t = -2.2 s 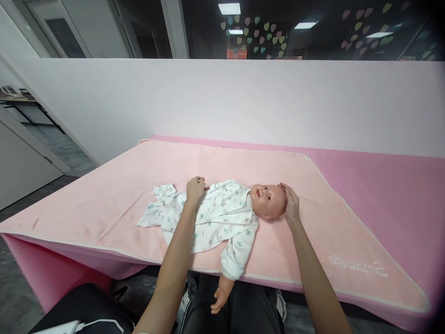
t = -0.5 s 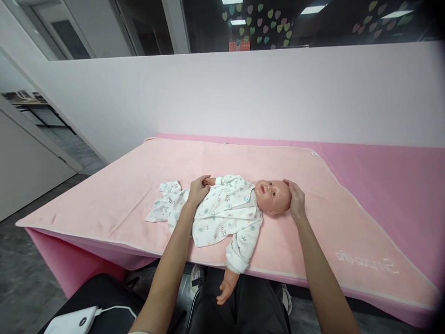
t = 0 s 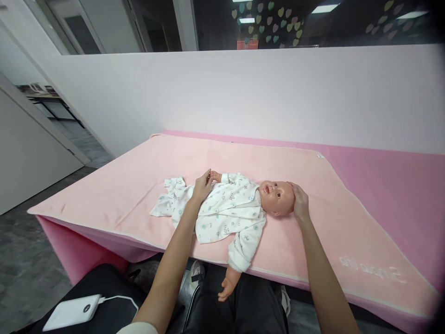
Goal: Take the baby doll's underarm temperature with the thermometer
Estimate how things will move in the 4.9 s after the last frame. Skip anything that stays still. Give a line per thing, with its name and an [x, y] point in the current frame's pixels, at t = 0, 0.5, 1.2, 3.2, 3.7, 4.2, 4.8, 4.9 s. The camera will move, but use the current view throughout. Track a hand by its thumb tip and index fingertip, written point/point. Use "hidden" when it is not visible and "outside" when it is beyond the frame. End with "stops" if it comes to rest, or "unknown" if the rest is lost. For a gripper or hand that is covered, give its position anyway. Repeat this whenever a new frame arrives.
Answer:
doll's white patterned onesie: [224, 207] [224, 207] [224, 207] [224, 207] [214, 208] stops
left hand: [213, 178]/[211, 169] [211, 182]/[212, 172] [254, 203]/[255, 195] [250, 202]/[252, 199] [248, 195]/[250, 193] stops
right hand: [295, 187]/[287, 184] [295, 188]/[289, 185] [293, 187]/[286, 185] [301, 241]/[299, 232] [252, 203]/[247, 198] [253, 205]/[248, 200] [251, 204]/[247, 196] [251, 203]/[247, 196]

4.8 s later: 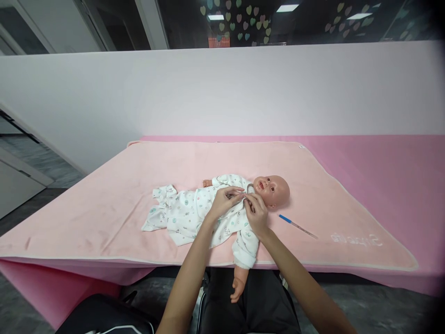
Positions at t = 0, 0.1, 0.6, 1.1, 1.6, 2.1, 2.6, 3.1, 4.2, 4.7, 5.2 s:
doll's white patterned onesie: [208, 212] [208, 211] [208, 211] [208, 212] [207, 211] [207, 210] [208, 209] [210, 210] [210, 211] [224, 205] [226, 205]
left hand: [245, 195]/[245, 191] [245, 195]/[244, 190] [248, 205]/[246, 187] [243, 197]/[240, 183] [243, 198]/[243, 191] [245, 204]/[244, 197] [232, 213]/[233, 206] [231, 212]/[234, 206] [228, 212]/[234, 210] [233, 215]/[236, 209] [233, 214]/[237, 210]
right hand: [248, 201]/[243, 195] [247, 201]/[243, 194] [248, 202]/[243, 195] [248, 202]/[246, 195] [247, 203]/[242, 197] [246, 201]/[243, 199] [252, 201]/[246, 195] [238, 206]/[234, 204] [237, 207]/[234, 206] [240, 209]/[238, 205] [240, 208]/[239, 204]

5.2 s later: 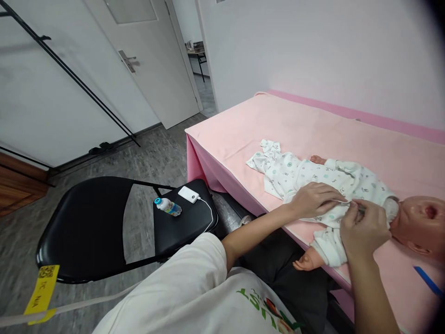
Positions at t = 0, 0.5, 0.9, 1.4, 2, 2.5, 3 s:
doll's white patterned onesie: [321, 189] [310, 184] [314, 182] stops
left hand: [341, 202]/[347, 203] [330, 194]/[327, 191] [317, 191]/[329, 185] [319, 191]/[322, 187] [322, 192]/[322, 190] [316, 191]/[322, 191] [318, 193]/[322, 193]
right hand: [355, 205]/[353, 200] [359, 203]/[352, 199] [332, 196]/[329, 185] [328, 194]/[325, 190] [333, 193]/[329, 191] stops

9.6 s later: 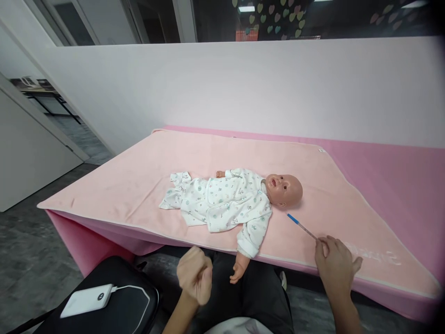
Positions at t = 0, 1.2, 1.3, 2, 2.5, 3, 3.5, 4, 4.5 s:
glass thermometer with blue end: [305, 228] [300, 226] [279, 218] [290, 209] [326, 209] [299, 226] [303, 226] stops
right hand: [319, 242]/[320, 240] [304, 206]/[311, 230] [302, 206]/[310, 230] [307, 190]/[312, 216] [314, 201]/[314, 225] [320, 225]/[315, 237] [265, 198]/[258, 187] [258, 193]/[255, 189] [262, 194]/[259, 190]

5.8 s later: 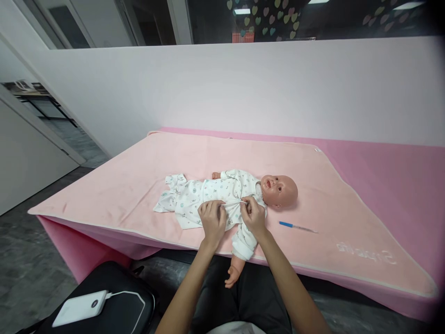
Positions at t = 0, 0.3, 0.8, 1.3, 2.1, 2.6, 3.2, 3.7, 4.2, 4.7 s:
glass thermometer with blue end: [298, 227] [298, 227] [298, 227] [298, 227] [298, 227] [301, 230] [273, 187] hidden hidden hidden
left hand: [222, 207]/[225, 206] [222, 206]/[225, 202] [224, 207]/[225, 204] [222, 205]/[223, 201] [210, 200]/[216, 194] [238, 193]/[241, 193] [231, 162]/[233, 162] [238, 189]/[242, 181] [227, 181]/[233, 173] [233, 172]/[228, 174]
right hand: [243, 203]/[242, 203] [243, 203]/[241, 202] [243, 203]/[242, 203] [243, 205]/[241, 203] [276, 220]/[273, 207] [319, 240]/[317, 232] [290, 192]/[285, 191] [250, 174]/[247, 173] [268, 187]/[263, 185] [290, 177]/[284, 175]

